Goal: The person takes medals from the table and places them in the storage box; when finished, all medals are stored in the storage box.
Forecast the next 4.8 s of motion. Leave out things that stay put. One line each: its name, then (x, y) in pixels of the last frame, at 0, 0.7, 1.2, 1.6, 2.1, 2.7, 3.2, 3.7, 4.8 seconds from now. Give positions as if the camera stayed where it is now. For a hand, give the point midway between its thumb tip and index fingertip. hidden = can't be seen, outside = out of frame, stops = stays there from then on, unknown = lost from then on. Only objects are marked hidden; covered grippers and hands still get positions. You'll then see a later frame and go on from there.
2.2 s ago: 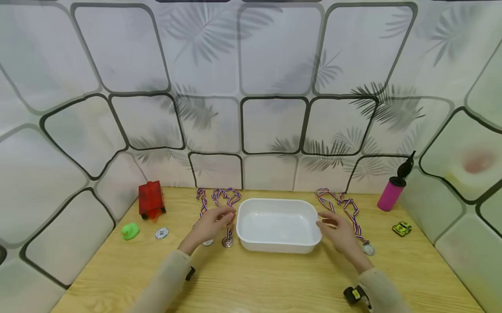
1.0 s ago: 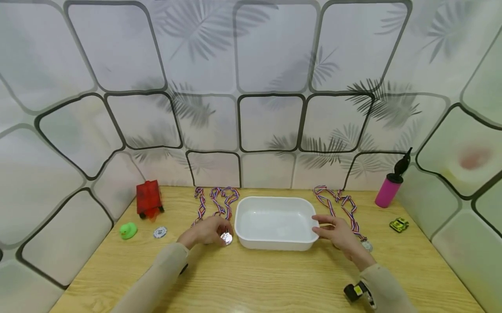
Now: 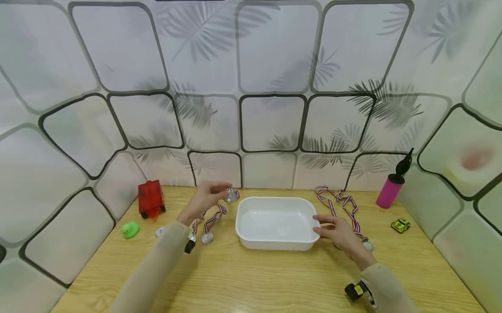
silver medal with striped ribbon: (231, 196) (228, 160) (239, 154) (245, 165) (250, 179) (269, 190) (282, 200) (291, 207) (296, 221)
left hand: (231, 189) (232, 156) (241, 150) (248, 161) (252, 176) (273, 188) (286, 197) (292, 203) (296, 218)

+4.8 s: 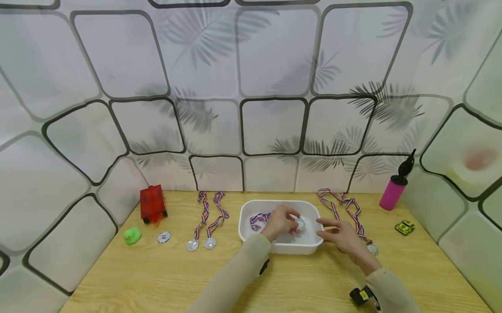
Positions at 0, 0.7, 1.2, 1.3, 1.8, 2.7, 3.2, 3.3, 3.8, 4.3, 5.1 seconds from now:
left hand: (299, 221) (301, 229) (301, 229) (301, 229) (300, 226) (254, 207) (234, 220) (229, 223) (212, 235) (211, 241) (215, 243)

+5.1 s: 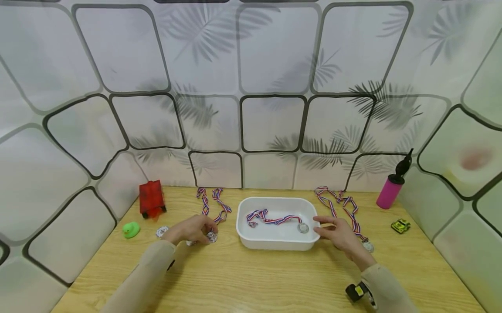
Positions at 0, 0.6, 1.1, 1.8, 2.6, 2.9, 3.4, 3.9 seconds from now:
silver medal with striped ribbon: (212, 237) (213, 233) (217, 211) (219, 178) (233, 159) (239, 165) (244, 180) (255, 184)
left hand: (213, 238) (217, 231) (222, 207) (220, 173) (232, 153) (239, 159) (247, 175) (258, 179)

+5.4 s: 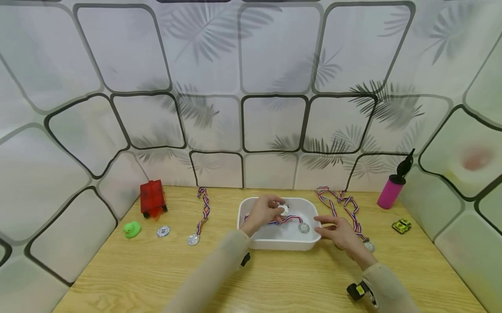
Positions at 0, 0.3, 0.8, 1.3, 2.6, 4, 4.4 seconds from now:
silver medal with striped ribbon: (283, 210) (286, 213) (290, 219) (291, 226) (293, 230) stops
left hand: (285, 207) (288, 209) (290, 216) (291, 224) (289, 220) (230, 213) (216, 217)

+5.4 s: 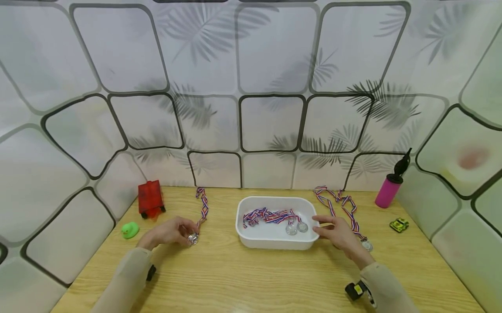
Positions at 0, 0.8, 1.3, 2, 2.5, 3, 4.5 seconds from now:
silver medal with striped ribbon: (193, 238) (192, 238) (196, 233) (203, 210) (204, 195) (209, 180) (238, 178)
left hand: (194, 238) (195, 240) (199, 235) (207, 206) (209, 190) (213, 174) (243, 174)

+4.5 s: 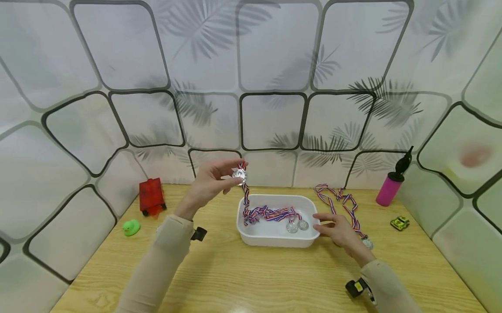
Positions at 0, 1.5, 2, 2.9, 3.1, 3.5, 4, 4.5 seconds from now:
silver medal with striped ribbon: (239, 176) (246, 186) (258, 195) (276, 213) (277, 216) (280, 224) stops
left hand: (243, 172) (250, 181) (261, 192) (277, 211) (278, 215) (279, 221) (279, 221) (270, 212)

